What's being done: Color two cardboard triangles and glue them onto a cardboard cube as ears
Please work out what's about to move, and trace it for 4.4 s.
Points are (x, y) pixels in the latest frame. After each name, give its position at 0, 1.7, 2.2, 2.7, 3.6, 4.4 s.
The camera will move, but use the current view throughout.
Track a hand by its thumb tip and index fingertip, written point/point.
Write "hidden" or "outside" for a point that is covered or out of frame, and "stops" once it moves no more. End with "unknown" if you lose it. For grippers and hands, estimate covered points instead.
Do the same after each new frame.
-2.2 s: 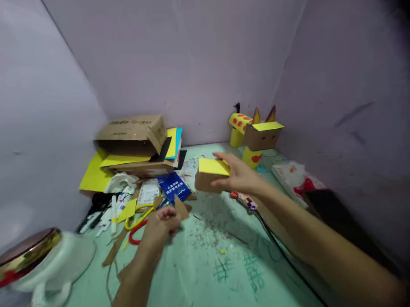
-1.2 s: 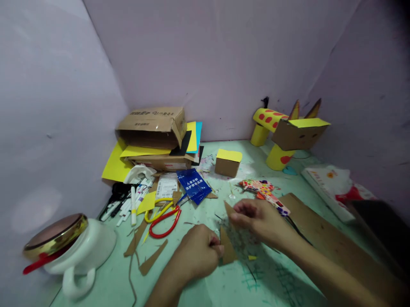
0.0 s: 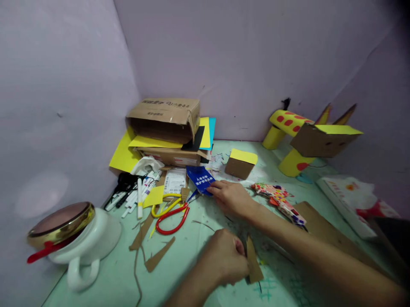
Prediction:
brown cardboard triangle: (254, 264) (250, 252) (257, 252) (263, 252) (216, 204) (254, 275)
brown cardboard triangle: hidden hidden hidden hidden (347, 221) (274, 279)
blue packet with white lettering: (201, 179) (168, 216) stops
small brown cardboard scrap: hidden (252, 183) (335, 161) hidden hidden hidden
left hand: (250, 274)/(249, 274) (250, 265)/(241, 265) unknown
right hand: (216, 196)/(206, 192) (251, 190)/(248, 188) (329, 159)/(328, 157) (325, 201)/(325, 204) (344, 223)/(337, 224) (272, 270)/(288, 295)

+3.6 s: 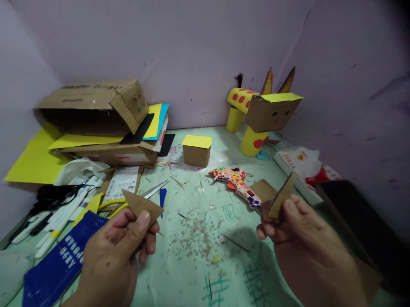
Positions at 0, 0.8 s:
brown cardboard triangle: (143, 207) (202, 281)
brown cardboard triangle: (281, 200) (222, 279)
left hand: (155, 218)/(142, 219) (192, 281)/(179, 301)
right hand: (281, 201)/(277, 203) (223, 269)/(241, 293)

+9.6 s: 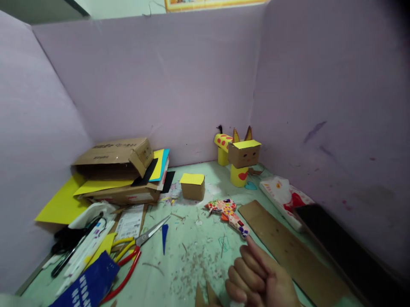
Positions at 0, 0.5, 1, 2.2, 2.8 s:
brown cardboard triangle: (213, 297) (213, 297) (213, 297) outside outside
red marker with white barrel: hidden (281, 252) hidden (226, 302) outside
right hand: (249, 240)/(259, 278) (284, 218)/(310, 250) unknown

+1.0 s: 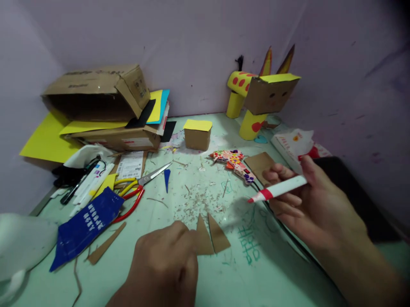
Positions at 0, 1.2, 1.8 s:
red marker with white barrel: hidden (227, 227) (253, 234)
left hand: (189, 250)/(198, 254) (200, 257)/(211, 264) (215, 281)/(227, 275)

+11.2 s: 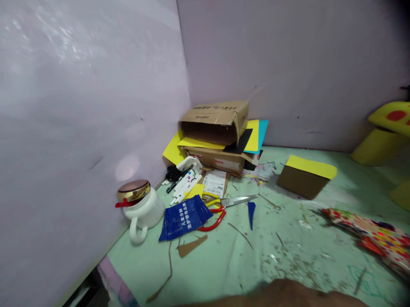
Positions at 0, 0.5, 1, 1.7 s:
white marker cap: hidden hidden (321, 300) outside

